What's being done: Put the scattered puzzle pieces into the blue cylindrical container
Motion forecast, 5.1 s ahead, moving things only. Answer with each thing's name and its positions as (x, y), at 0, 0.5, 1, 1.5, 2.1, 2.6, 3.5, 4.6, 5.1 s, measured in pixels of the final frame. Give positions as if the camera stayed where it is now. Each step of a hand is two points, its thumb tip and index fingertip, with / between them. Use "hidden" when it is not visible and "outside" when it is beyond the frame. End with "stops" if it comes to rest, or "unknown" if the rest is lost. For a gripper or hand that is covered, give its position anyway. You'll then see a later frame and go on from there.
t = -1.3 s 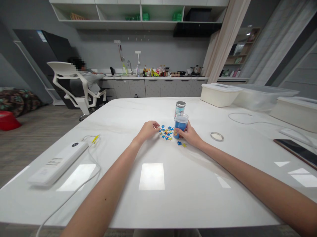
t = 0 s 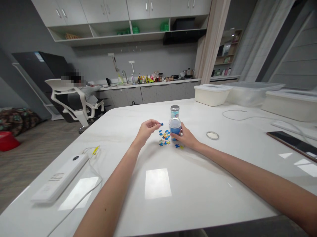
blue puzzle piece: (161, 144) (161, 144) (161, 144) (161, 144) (161, 144) (160, 144) (166, 121) hidden hidden
yellow and blue puzzle piece: (166, 144) (166, 144) (166, 144) (166, 144) (166, 144) (166, 144) (166, 144) (162, 126) (169, 126)
left hand: (162, 126)/(159, 126) (163, 122)/(164, 120) (164, 143)/(162, 141) (165, 135)/(161, 134) (168, 124)/(167, 124) (163, 148)/(162, 145) (169, 123)/(171, 121) (165, 128)/(164, 128) (170, 129)/(171, 125)

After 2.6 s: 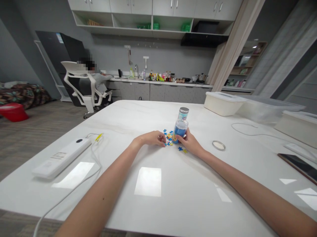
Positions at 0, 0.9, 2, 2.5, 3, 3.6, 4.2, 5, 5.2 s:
blue cylindrical container: (180, 132) (179, 131) (181, 130) (179, 132) (184, 129) (184, 130) (180, 131) (185, 129) (186, 128)
blue puzzle piece: (164, 144) (178, 121) hidden hidden hidden hidden hidden hidden hidden
yellow and blue puzzle piece: (169, 144) (169, 144) (170, 127) (177, 128) hidden hidden hidden hidden hidden
left hand: (166, 148)/(165, 145) (177, 124)/(180, 123) (172, 128)/(170, 128) (177, 131)/(179, 127) (171, 125)/(172, 126) (170, 149)/(170, 150) (172, 147)/(171, 147) (168, 125)/(162, 127) (166, 129)/(161, 132)
right hand: (176, 136)/(179, 131) (174, 139)/(176, 127) (177, 135)/(181, 128) (175, 138)/(178, 127) (179, 133)/(184, 128) (178, 133)/(184, 131) (176, 138)/(179, 131) (180, 132)/(186, 129) (183, 129)/(192, 122)

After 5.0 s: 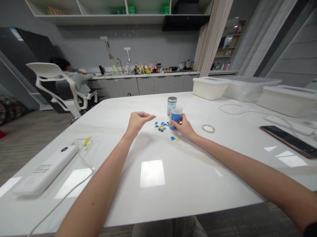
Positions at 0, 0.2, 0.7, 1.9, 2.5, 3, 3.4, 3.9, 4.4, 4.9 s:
blue cylindrical container: (175, 118) (176, 117) (176, 116) (166, 125) (176, 118) (174, 118) (167, 121) (167, 121) (178, 115) (178, 115)
blue puzzle piece: (157, 126) (157, 126) (157, 126) hidden (156, 129) (155, 130) (157, 118) hidden hidden hidden
left hand: (157, 116)/(151, 120) (156, 121)/(151, 125) (156, 128)/(157, 124) (162, 123)/(164, 123) (154, 130)/(158, 127) (153, 130)/(156, 128) (156, 120)/(156, 121) (155, 122)/(157, 120) (162, 135)/(163, 135) (159, 130)/(160, 132)
right hand: (170, 121)/(176, 118) (173, 118)/(181, 110) (172, 122)/(177, 112) (169, 131)/(166, 120) (172, 121)/(178, 113) (170, 123)/(175, 114) (167, 130)/(168, 117) (167, 129)/(168, 116) (182, 115)/(190, 105) (166, 135)/(164, 134)

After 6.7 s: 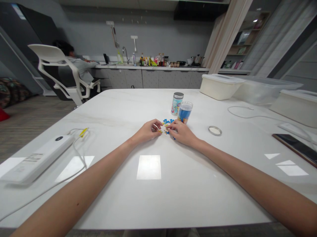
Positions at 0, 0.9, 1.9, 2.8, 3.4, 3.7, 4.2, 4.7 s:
blue cylindrical container: (185, 113) (185, 113) (185, 113) (185, 113) (185, 113) (185, 113) (180, 115) (172, 121)
left hand: (161, 134)/(162, 128) (164, 132)/(162, 128) (167, 138)/(168, 135) (166, 137)/(165, 137) (163, 136)/(162, 135) (164, 135)/(159, 133) (165, 125)/(161, 125) (162, 119)/(163, 118)
right hand: (168, 130)/(165, 130) (168, 129)/(167, 130) (192, 102)/(191, 99) (169, 136)/(168, 138) (169, 135)/(166, 134) (174, 123)/(175, 118) (174, 121)/(179, 113) (170, 128)/(171, 116)

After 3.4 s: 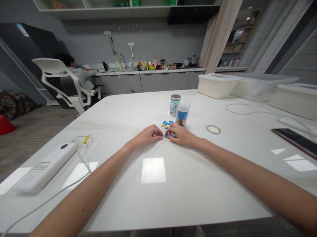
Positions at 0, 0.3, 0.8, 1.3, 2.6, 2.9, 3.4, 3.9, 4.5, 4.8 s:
blue cylindrical container: (182, 115) (182, 115) (178, 116) (170, 123) (169, 122) (168, 125) (177, 118) (175, 120) (172, 122) (170, 121)
blue puzzle piece: (175, 138) (175, 138) (175, 138) (175, 138) (175, 138) (175, 138) (175, 138) (164, 143) (165, 145) (164, 124)
blue puzzle piece: (166, 136) (166, 136) (166, 136) (166, 136) (162, 118) (164, 120) hidden hidden hidden hidden
left hand: (163, 138)/(162, 137) (163, 137)/(159, 135) (164, 127)/(160, 128) (160, 121)/(162, 120) (160, 120)/(164, 116) (162, 122)/(161, 112) (171, 140)/(177, 139) (167, 140)/(167, 142) (165, 145)/(165, 146) (166, 125)/(161, 126)
right hand: (169, 136)/(166, 136) (173, 125)/(174, 120) (173, 123)/(178, 114) (169, 129)/(169, 118) (168, 130)/(169, 119) (168, 132)/(167, 120) (173, 121)/(178, 119) (170, 125)/(176, 120) (168, 129)/(172, 123) (168, 131)/(170, 120)

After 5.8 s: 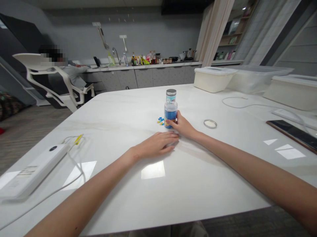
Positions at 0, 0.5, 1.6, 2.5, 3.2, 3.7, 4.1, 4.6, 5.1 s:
blue cylindrical container: (170, 115) (170, 116) (166, 121) (178, 109) (178, 109) (178, 110) (177, 115) (169, 118) (165, 122)
yellow puzzle piece: (170, 139) (165, 142) (161, 117) hidden hidden hidden hidden hidden hidden
left hand: (173, 147)/(180, 143) (165, 144)/(166, 141) (158, 118)/(161, 118) (159, 127)/(164, 121) (158, 127)/(162, 124) (159, 127)/(161, 124) (155, 128)/(157, 125) (159, 130)/(158, 124) (161, 114)/(158, 107)
right hand: (166, 120)/(171, 116) (165, 121)/(170, 117) (164, 129)/(163, 117) (175, 145)/(176, 153) unknown

